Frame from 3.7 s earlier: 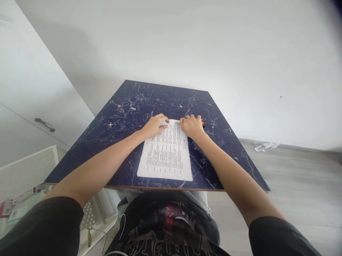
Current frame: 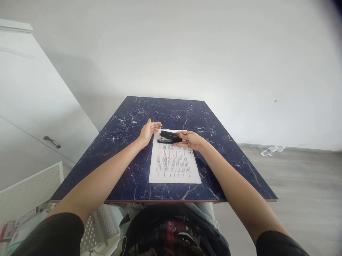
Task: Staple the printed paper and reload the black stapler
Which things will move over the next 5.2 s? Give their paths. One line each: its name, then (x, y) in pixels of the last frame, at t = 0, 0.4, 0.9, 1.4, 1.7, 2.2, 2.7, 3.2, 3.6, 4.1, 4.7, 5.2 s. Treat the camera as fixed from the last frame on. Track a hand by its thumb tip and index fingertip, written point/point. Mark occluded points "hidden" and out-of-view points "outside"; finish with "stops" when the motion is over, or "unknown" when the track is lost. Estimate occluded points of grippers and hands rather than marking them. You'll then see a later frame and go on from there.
black stapler with orange button: (170, 137) (170, 138) (175, 131) (171, 130) (166, 134) (171, 127) (176, 122) (171, 141) stops
short strip of staples: hidden hidden hidden hidden hidden hidden (160, 126) (167, 127) (173, 127) (181, 128) (208, 127) (210, 127)
left hand: (150, 117)/(160, 124) (150, 117)/(160, 124) (145, 118)/(154, 119) (149, 122)/(155, 124) (151, 122)/(160, 124) (152, 122)/(157, 123) (148, 120)/(150, 122) (155, 130)/(159, 130) (159, 121)/(156, 119) (169, 128)/(166, 125) (138, 127)/(139, 123) (144, 125)/(147, 125)
right hand: (179, 135)/(175, 134) (174, 138)/(174, 136) (176, 134)/(178, 131) (177, 133)/(173, 129) (174, 140)/(167, 140) (182, 131)/(175, 129) (184, 126)/(184, 122) (177, 143)/(177, 138) (177, 140)/(176, 132) (184, 127)/(179, 126) (209, 128)/(209, 125) (192, 127)/(192, 125)

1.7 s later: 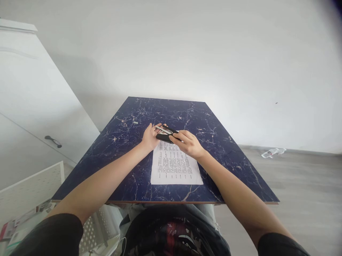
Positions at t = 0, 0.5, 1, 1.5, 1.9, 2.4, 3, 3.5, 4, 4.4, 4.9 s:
black stapler with orange button: (167, 135) (173, 128) (178, 123) (173, 142) (172, 143) (173, 143) (173, 143) (173, 143) (176, 138) stops
short strip of staples: hidden hidden (162, 127) (169, 127) (175, 128) (183, 129) (209, 128) (211, 128) (214, 128) stops
left hand: (152, 122)/(161, 125) (153, 123)/(159, 123) (149, 121)/(152, 123) (156, 131)/(161, 131) (160, 122)/(157, 119) (171, 129)/(168, 126) (139, 127)/(141, 123) (145, 125)/(149, 125) (161, 127)/(164, 127) (162, 127)/(162, 127) (159, 127)/(159, 125)
right hand: (176, 140)/(169, 140) (184, 132)/(177, 130) (186, 127)/(185, 123) (178, 144)/(178, 139) (178, 141)/(178, 132) (185, 128)/(181, 127) (210, 129)/(211, 126) (193, 128)/(193, 126) (177, 140)/(175, 135) (179, 139)/(176, 134) (179, 138)/(176, 132)

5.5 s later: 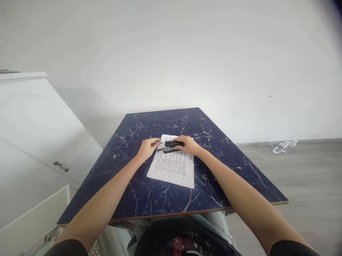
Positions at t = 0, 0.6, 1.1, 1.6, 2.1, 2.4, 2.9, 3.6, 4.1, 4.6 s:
black stapler with orange button: (174, 146) (174, 146) (174, 146) (174, 146) (174, 146) (174, 145) (174, 145) (185, 131) (195, 132) (196, 136)
printed paper sheets: (173, 162) (173, 162) (173, 162) (173, 162) (173, 162) (173, 162) (173, 162) (172, 160) (168, 161) (165, 159)
silver strip of staples: (158, 142) (161, 147) (160, 147) (161, 148) hidden hidden hidden hidden hidden hidden
left hand: (160, 143)/(162, 141) (163, 149)/(166, 148) (163, 148)/(166, 148) (163, 150)/(165, 148) (158, 153)/(162, 149) (158, 151)/(162, 148) (166, 149)/(169, 144) (160, 144)/(158, 139) (158, 148)/(159, 142) (154, 146)/(157, 146)
right hand: (175, 147)/(172, 142) (175, 147)/(172, 142) (175, 147)/(172, 142) (175, 147)/(172, 142) (175, 148)/(172, 142) (177, 149)/(172, 139) (176, 149)/(172, 140) (185, 136)/(186, 131) (196, 136)/(197, 130) (199, 138)/(198, 132)

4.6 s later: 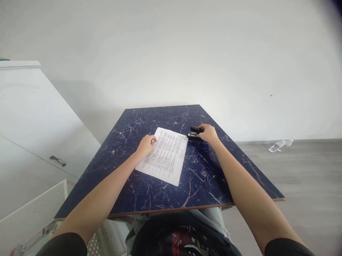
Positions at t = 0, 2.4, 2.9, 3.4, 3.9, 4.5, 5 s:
black stapler with orange button: (196, 133) (210, 148) stops
printed paper sheets: (165, 155) (213, 159) stops
left hand: (153, 143)/(156, 142) (160, 145)/(162, 145) (161, 145)/(162, 145) (160, 145)/(162, 145) (160, 145)/(161, 145) (161, 145)/(162, 146) (172, 145)/(170, 150)

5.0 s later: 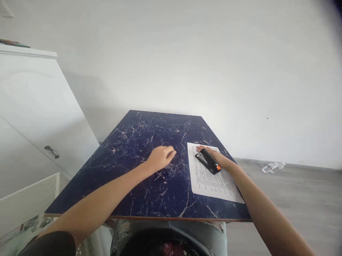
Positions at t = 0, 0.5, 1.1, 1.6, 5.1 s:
black stapler with orange button: (208, 161) (187, 157) (133, 149) (129, 149) (129, 149)
printed paper sheets: (212, 174) (187, 170) (131, 161) (127, 160) (127, 160)
left hand: (175, 152)/(172, 157) (202, 252)/(192, 246) unknown
right hand: (203, 157)/(197, 150) (184, 154)/(178, 149) (135, 147)/(130, 143) (152, 127)/(151, 128) (139, 170)/(132, 167)

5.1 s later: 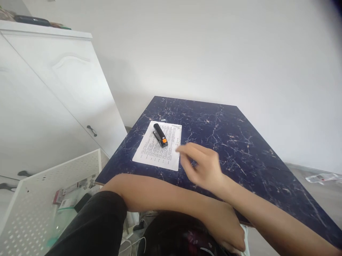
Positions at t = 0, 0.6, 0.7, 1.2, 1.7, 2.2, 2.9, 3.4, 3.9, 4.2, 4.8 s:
black stapler with orange button: (160, 135) (157, 131) (158, 132) (180, 141) (206, 131) (225, 130) (221, 134) (218, 133) (217, 132) (217, 132) (217, 134)
printed paper sheets: (159, 146) (160, 146) (159, 146) (183, 156) (193, 157) (187, 161) (191, 167) stops
right hand: (181, 158)/(173, 154) (158, 136)/(158, 126) (160, 137)/(159, 126) (182, 147)/(180, 133) (205, 136)/(206, 124) (228, 132)/(225, 122) (227, 139)/(222, 127) (222, 139)/(216, 128) (221, 136)/(216, 125) (220, 137)/(215, 126) (220, 137)/(215, 128)

